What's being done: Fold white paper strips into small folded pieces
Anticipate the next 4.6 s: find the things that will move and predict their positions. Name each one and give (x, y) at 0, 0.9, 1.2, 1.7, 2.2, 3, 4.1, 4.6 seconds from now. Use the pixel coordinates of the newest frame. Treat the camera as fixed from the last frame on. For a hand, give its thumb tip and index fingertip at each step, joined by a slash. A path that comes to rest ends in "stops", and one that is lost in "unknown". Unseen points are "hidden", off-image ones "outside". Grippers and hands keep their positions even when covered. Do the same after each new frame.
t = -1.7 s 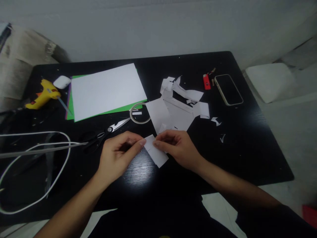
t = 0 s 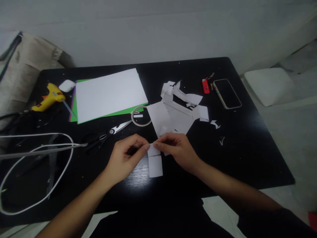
folded white paper strip: (155, 158) (153, 158) (151, 158) (154, 145) stops
left hand: (149, 145)/(148, 149) (148, 143)/(147, 146) (146, 141)/(145, 147) (146, 139)/(149, 145) (151, 145)/(149, 144) (150, 144)/(150, 145) (147, 143)/(149, 143) (144, 140)/(149, 140)

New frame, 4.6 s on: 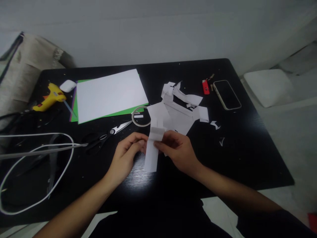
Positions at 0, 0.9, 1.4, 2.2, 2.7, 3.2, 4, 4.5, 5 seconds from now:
folded white paper strip: (154, 145) (154, 158) (151, 158) (151, 152) (149, 142) (151, 143) (148, 141) (153, 143) (161, 147)
left hand: (145, 140)/(150, 140) (150, 144)/(150, 147) (148, 142)/(147, 146) (146, 139)/(145, 143) (141, 133)/(142, 134) (143, 134)/(144, 134) (145, 138)/(143, 135) (145, 137)/(146, 135) (148, 144)/(151, 138)
right hand: (153, 145)/(156, 142) (152, 144)/(153, 146) (153, 143)/(154, 148) (155, 138)/(155, 146) (156, 137)/(153, 136) (157, 140)/(154, 130) (152, 147)/(156, 129) (153, 143)/(154, 140) (157, 139)/(157, 134)

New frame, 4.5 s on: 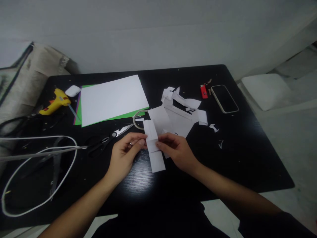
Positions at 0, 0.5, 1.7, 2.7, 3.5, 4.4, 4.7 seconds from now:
folded white paper strip: (154, 145) (162, 149) (159, 150) (154, 145) (154, 144) (154, 146) (154, 146)
left hand: (145, 139)/(147, 137) (149, 146)/(152, 141) (153, 155)/(150, 136) (152, 154)/(152, 141) (150, 151)/(149, 137) (152, 154)/(150, 139) (152, 155)/(150, 138)
right hand: (154, 145)/(154, 143) (158, 141)/(157, 136) (159, 151)/(152, 135) (156, 149)/(156, 135) (158, 147)/(158, 134) (155, 149)/(156, 139) (156, 150)/(157, 139)

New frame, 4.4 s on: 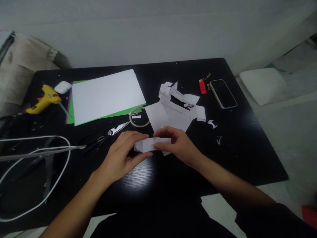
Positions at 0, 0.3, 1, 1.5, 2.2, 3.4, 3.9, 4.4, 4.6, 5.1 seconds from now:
folded white paper strip: (151, 144) (151, 144) (155, 144) (152, 137) (149, 141) (150, 140) (149, 150) (148, 149) (149, 140) (152, 141)
left hand: (150, 153)/(147, 137) (149, 153)/(147, 136) (145, 151)/(147, 143) (144, 149)/(148, 142) (146, 147)/(146, 139) (144, 147)/(150, 143) (144, 145)/(148, 147) (143, 144)/(146, 147) (142, 145)/(146, 146) (147, 151)/(145, 140)
right hand: (153, 148)/(154, 137) (153, 149)/(154, 137) (153, 147)/(154, 136) (152, 148)/(157, 130) (153, 146)/(152, 140) (154, 145)/(151, 145) (151, 147)/(152, 147) (155, 140)/(157, 146) (154, 133)/(155, 138) (153, 145)/(154, 126)

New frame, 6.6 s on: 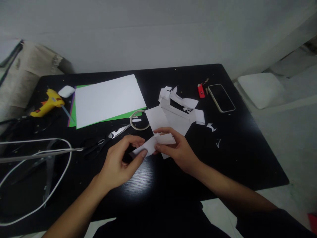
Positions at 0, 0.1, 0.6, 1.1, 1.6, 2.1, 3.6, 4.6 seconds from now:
left hand: (143, 151)/(143, 142) (143, 151)/(144, 141) (147, 153)/(146, 140) (144, 151)/(147, 140) (141, 149)/(146, 143) (142, 148)/(148, 144) (145, 149)/(148, 147) (149, 146)/(148, 151)
right hand: (154, 147)/(155, 133) (154, 147)/(157, 135) (154, 144)/(158, 134) (154, 145)/(158, 135) (153, 144)/(159, 140) (154, 146)/(155, 143) (150, 151)/(150, 147) (150, 147)/(156, 145)

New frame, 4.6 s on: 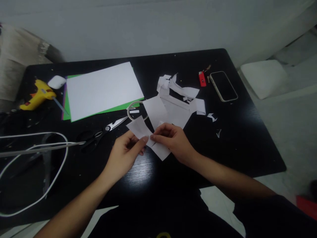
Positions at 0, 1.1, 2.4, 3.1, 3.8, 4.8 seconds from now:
folded white paper strip: (149, 138) (143, 146) (144, 143) (144, 140) (146, 136) (147, 144)
left hand: (147, 138)/(146, 143) (146, 138)/(144, 146) (146, 140)/(146, 147) (146, 138)/(135, 136) (148, 142)/(146, 132) (144, 146)/(147, 145)
right hand: (148, 138)/(155, 136) (147, 150)/(148, 137) (150, 142)/(147, 137) (149, 147)/(149, 139) (151, 137)/(151, 135) (150, 150)/(150, 142)

